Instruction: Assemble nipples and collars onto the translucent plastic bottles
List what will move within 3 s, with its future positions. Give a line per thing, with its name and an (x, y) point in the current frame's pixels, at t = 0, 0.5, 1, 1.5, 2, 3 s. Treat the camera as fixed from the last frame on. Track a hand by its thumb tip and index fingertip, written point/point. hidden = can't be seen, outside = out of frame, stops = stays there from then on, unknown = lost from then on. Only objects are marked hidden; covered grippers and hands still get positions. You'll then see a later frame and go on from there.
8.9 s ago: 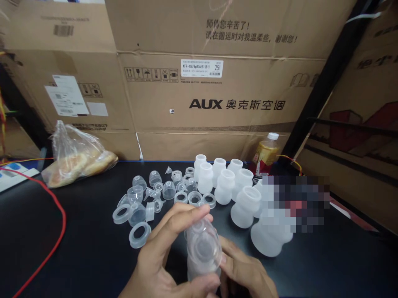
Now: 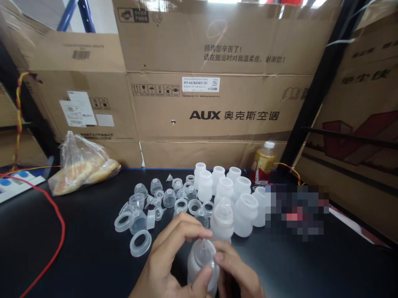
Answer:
translucent baby bottle body: (203, 272) (213, 278) (224, 285) (204, 278) (207, 277) (206, 270)
clear silicone nipple: (204, 251) (218, 259) (234, 268) (200, 254) (201, 252) (208, 249)
clear dome bottle cap: (201, 219) (196, 223) (189, 227) (182, 232) (198, 245) (207, 250)
left hand: (211, 260)/(208, 240) (206, 238)/(212, 218) (191, 232)/(205, 216) (183, 242)/(164, 207) (204, 261)/(194, 229) (221, 274)/(216, 233)

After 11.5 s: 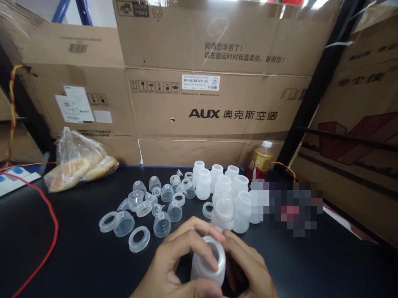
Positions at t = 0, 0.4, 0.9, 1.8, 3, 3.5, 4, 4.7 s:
clear silicone nipple: hidden hidden (190, 233) (190, 233) (190, 233) (190, 233) (198, 228) (204, 244)
translucent screw collar ring: (210, 252) (211, 247) (212, 247) (210, 252) (211, 271) hidden hidden (208, 252)
left hand: outside/(217, 275) (199, 251)/(214, 279) (209, 264)/(192, 214) (221, 296)/(197, 209) outside/(217, 241) (189, 230)/(195, 223) (191, 231)/(197, 224) (203, 258)/(200, 231)
right hand: outside/(207, 253) (196, 280)/(211, 256) (197, 277)/(212, 254) (199, 278)/(214, 255) outside/(218, 269) unknown

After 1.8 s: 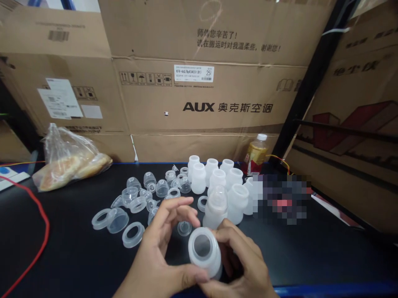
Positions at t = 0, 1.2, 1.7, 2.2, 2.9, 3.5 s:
translucent baby bottle body: (206, 257) (204, 266) hidden hidden (208, 262) (206, 264)
clear silicone nipple: (184, 228) (184, 228) (184, 228) (191, 224) (194, 239) (193, 241)
translucent screw collar ring: (203, 247) (203, 265) hidden hidden (202, 246) (201, 247)
left hand: (212, 289)/(190, 204) outside/(209, 236) (183, 225)/(190, 219) (185, 227)/(191, 219) (195, 253)/(191, 226) (198, 256)/(193, 225)
right hand: (192, 271)/(207, 249) outside/(212, 262) unknown

